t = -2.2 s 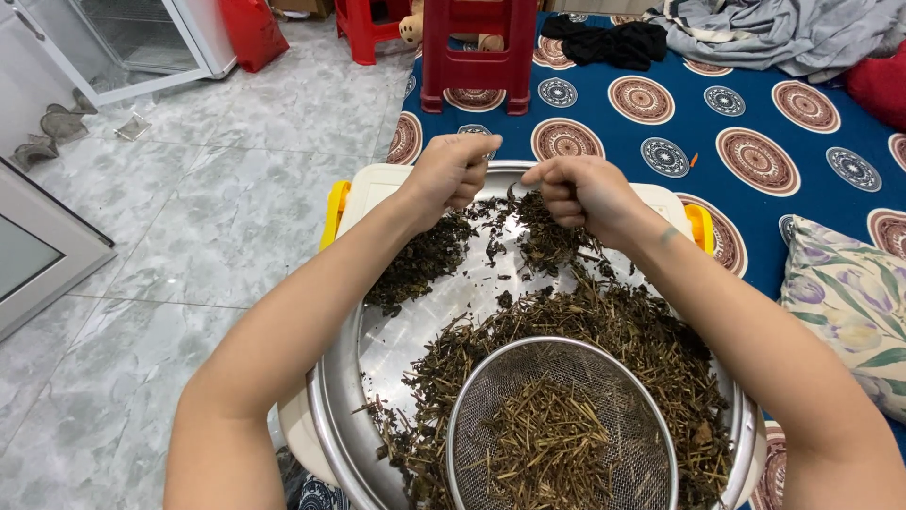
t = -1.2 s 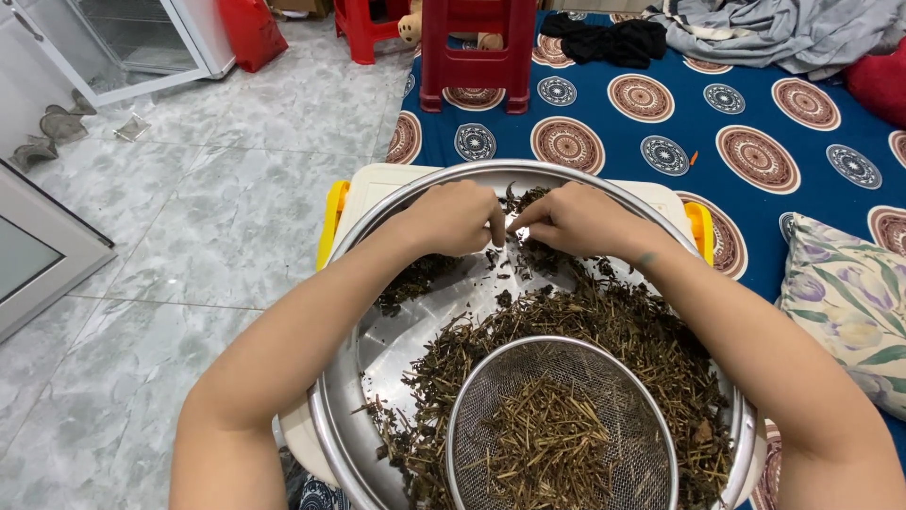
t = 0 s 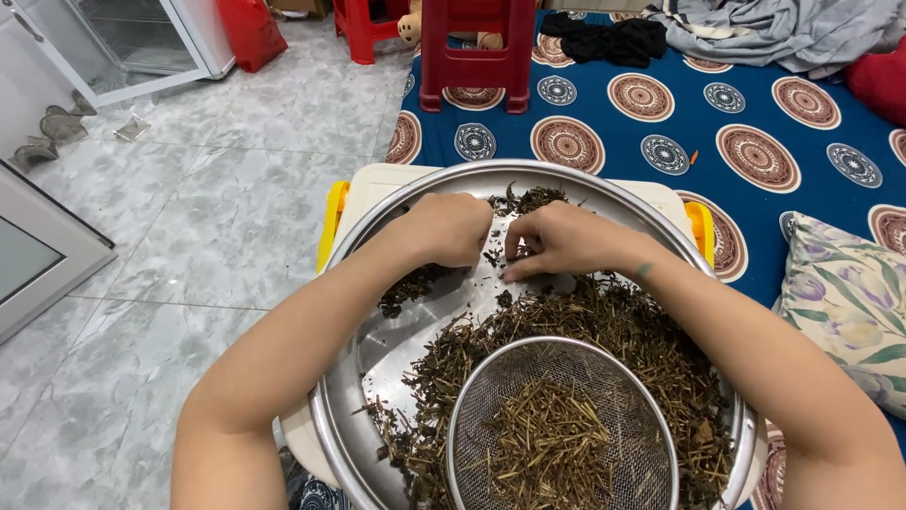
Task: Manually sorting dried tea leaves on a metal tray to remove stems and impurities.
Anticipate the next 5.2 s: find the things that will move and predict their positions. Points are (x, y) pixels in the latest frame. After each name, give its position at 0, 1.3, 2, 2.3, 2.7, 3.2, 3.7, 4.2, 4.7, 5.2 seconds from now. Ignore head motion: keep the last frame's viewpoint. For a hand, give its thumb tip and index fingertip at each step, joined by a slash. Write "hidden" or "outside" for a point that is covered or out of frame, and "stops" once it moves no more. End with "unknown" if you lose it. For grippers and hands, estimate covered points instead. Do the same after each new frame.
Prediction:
left hand: (466, 248)/(472, 254) (465, 254)/(469, 258) (492, 251)/(480, 254) (492, 233)/(477, 243) (486, 196)/(475, 208) (487, 190)/(481, 196) (553, 243)/(540, 231) (565, 411)/(564, 397) (592, 444)/(578, 437) (645, 502)/(683, 427)
right hand: (509, 277)/(510, 262) (502, 257)/(508, 251) (515, 239)/(515, 237) (519, 232)/(516, 230) (513, 249)/(512, 244) (508, 247)/(511, 241) (542, 366)/(534, 374) (555, 496)/(503, 468) outside/(592, 487) (490, 211)/(484, 206)

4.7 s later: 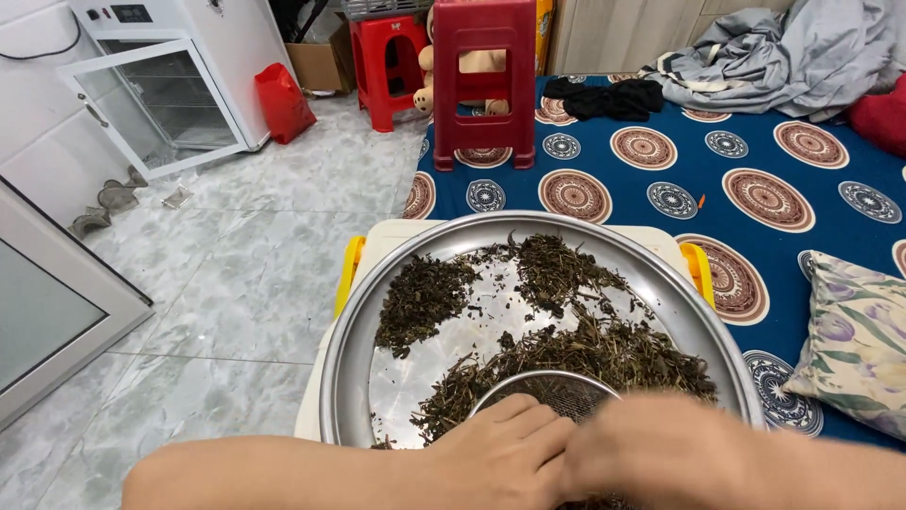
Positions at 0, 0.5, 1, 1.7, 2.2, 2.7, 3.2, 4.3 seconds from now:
left hand: (568, 462)/(559, 458) (608, 509)/(641, 439) (478, 202)/(480, 199) (460, 259)/(457, 248) (466, 256)/(462, 246) (473, 234)/(476, 228) (455, 216)/(466, 218) (459, 247)/(468, 251)
right hand: outside/(555, 491) (483, 256)/(478, 251) (488, 259)/(490, 256) (489, 254)/(487, 250) (487, 255)/(489, 251) (518, 204)/(517, 213) (517, 191)/(514, 208) (497, 266)/(477, 261)

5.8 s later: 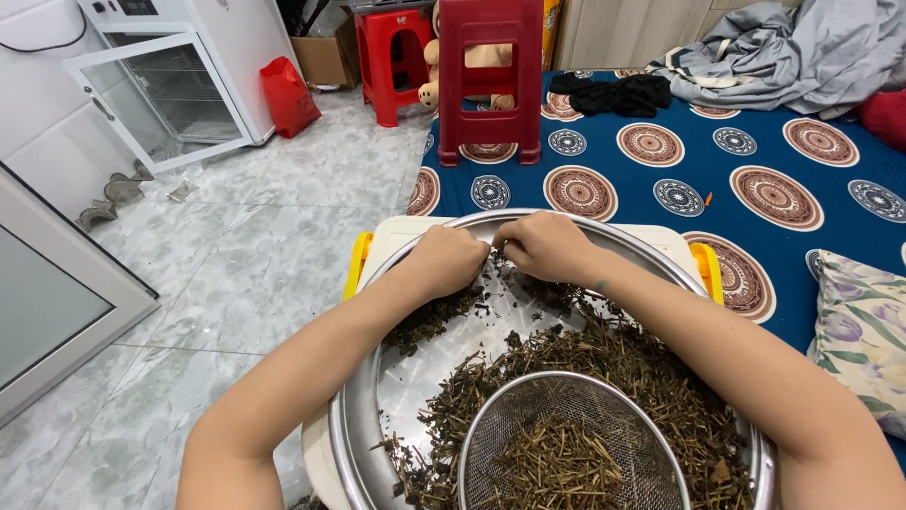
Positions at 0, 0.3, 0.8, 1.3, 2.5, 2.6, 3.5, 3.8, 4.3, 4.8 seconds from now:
left hand: (477, 258)/(472, 256) (479, 250)/(471, 245) (464, 203)/(449, 219) (462, 191)/(450, 203) (481, 220)/(489, 214) (482, 234)/(497, 232) (477, 250)/(489, 251) (478, 247)/(487, 256) (469, 235)/(477, 242) (481, 267)/(482, 263)
right hand: (507, 245)/(502, 247) (508, 239)/(500, 240) (496, 262)/(490, 263) (496, 238)/(493, 239) (507, 219)/(493, 224) (528, 191)/(519, 195) (515, 252)/(505, 249) (500, 252)/(490, 248) (496, 259)/(501, 256) (544, 183)/(546, 190)

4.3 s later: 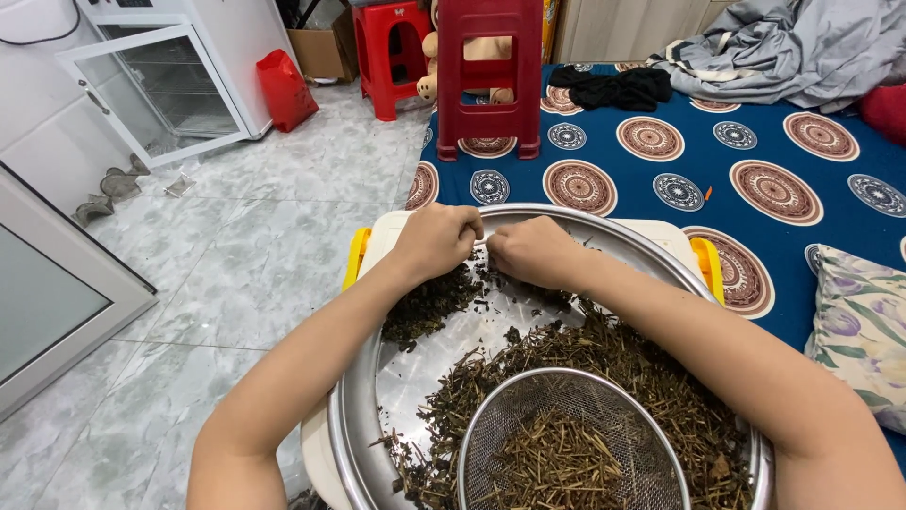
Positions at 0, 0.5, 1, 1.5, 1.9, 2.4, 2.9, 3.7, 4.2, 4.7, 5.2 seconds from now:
left hand: (469, 230)/(477, 237) (481, 263)/(482, 259) (485, 253)/(488, 249) (487, 250)/(484, 247) (484, 220)/(487, 229) (486, 233)/(489, 230) (487, 242)/(487, 238) (472, 216)/(473, 214) (496, 218)/(491, 206) (521, 251)/(519, 239) (525, 295)/(513, 283)
right hand: (497, 254)/(501, 251) (545, 178)/(547, 185) (512, 212)/(510, 222) (518, 214)/(505, 219) (493, 235)/(485, 226) (495, 227)/(487, 229) (494, 234)/(487, 233) (474, 242)/(472, 246) (498, 192)/(500, 212) (552, 159)/(546, 177) (554, 155)/(545, 172)

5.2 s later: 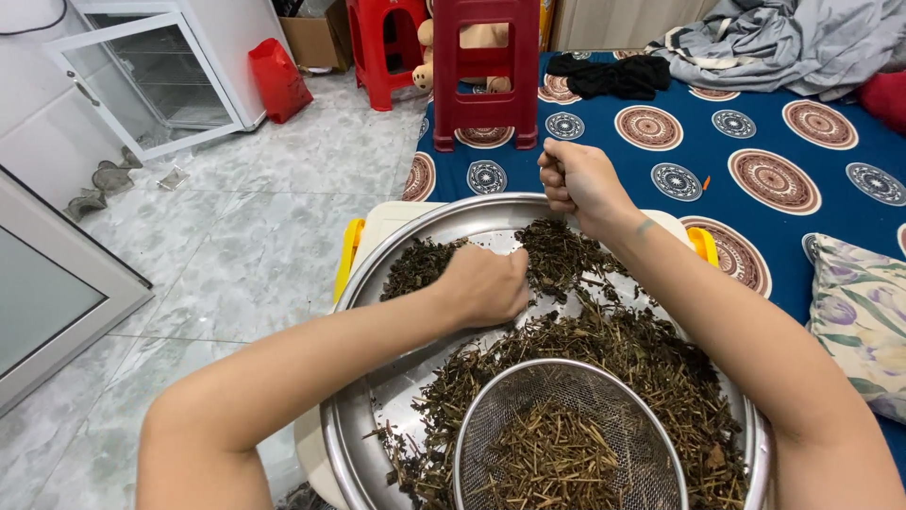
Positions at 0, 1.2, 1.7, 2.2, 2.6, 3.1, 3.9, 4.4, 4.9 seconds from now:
left hand: (519, 286)/(507, 275) (507, 228)/(497, 235) (461, 241)/(452, 251) (456, 243)/(448, 251) (488, 288)/(480, 290) (469, 250)/(445, 261) outside/(628, 472) (508, 214)/(520, 210) (510, 246)/(512, 230)
right hand: (547, 143)/(539, 161) (545, 142)/(539, 163) (541, 144)/(538, 164) (540, 143)/(536, 165) (539, 144)/(533, 165) (516, 418)/(531, 424) (636, 322)/(619, 295) (536, 262)/(543, 242) (543, 240)/(545, 234)

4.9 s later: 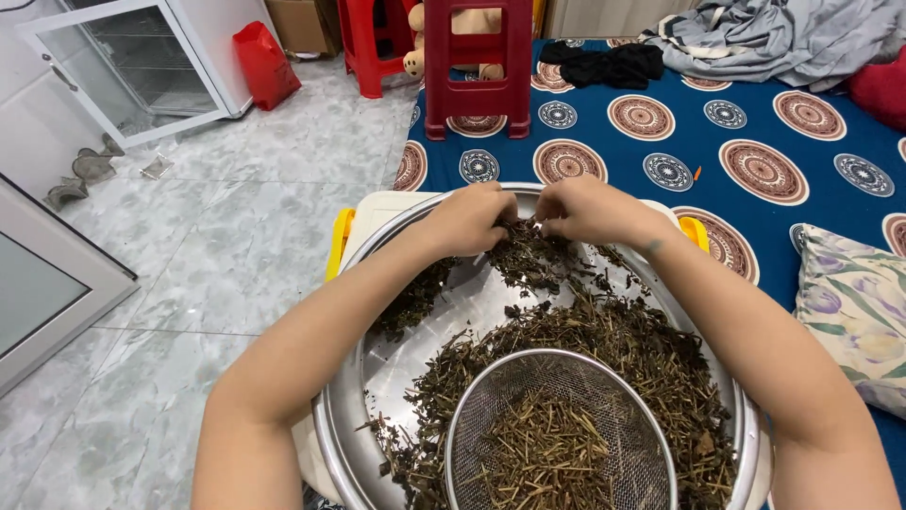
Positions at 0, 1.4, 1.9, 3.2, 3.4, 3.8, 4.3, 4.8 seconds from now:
cream plastic storage box with yellow latches: (521, 358) (521, 358) (521, 358) (522, 355) (530, 350) (533, 323) (530, 343) (529, 346)
round metal tray of dried tea leaves: (534, 382) (534, 382) (534, 382) (534, 376) (542, 374) (544, 347) (541, 365) (542, 365)
round mesh sieve with tea stems: (561, 455) (561, 455) (561, 455) (561, 448) (566, 452) (568, 417) (566, 426) (567, 425)
left hand: (505, 235)/(507, 219) (493, 202)/(502, 202) (449, 134)/(457, 124) (355, 266)/(373, 279) (348, 276)/(369, 291) (335, 271)/(365, 291) (336, 230)/(371, 258) (335, 225)/(381, 244)
right hand: (539, 230)/(541, 224) (522, 224)/(525, 219) (520, 217)/(515, 211) (774, 271)/(757, 263) (796, 289)/(781, 281) (776, 300)/(765, 295) (756, 248)/(746, 254) (710, 219)/(698, 233)

